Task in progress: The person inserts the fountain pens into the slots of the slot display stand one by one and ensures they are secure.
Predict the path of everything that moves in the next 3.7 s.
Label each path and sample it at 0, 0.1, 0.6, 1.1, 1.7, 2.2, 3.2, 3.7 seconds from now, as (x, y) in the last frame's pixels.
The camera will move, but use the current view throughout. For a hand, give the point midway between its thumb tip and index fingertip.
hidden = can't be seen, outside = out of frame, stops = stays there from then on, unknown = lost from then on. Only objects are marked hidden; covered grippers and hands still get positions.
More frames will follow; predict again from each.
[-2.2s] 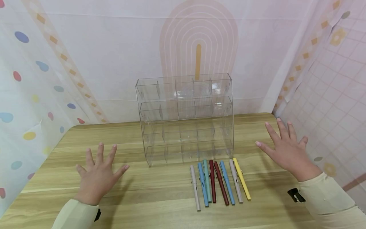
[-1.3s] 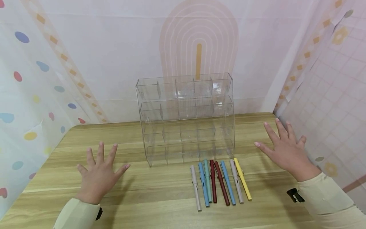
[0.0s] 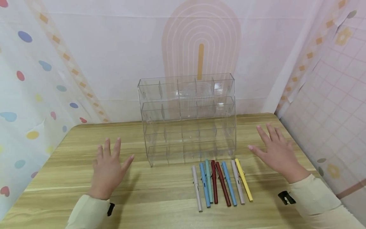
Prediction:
yellow fountain pen: (244, 180) (244, 180) (244, 180) (244, 180) (244, 180) (244, 180) (246, 178) (251, 168)
left hand: (119, 145) (120, 143) (128, 134) (133, 128) (137, 126) stops
right hand: (244, 136) (243, 136) (238, 141) (233, 149) (230, 156) (229, 160) (230, 161) (238, 149)

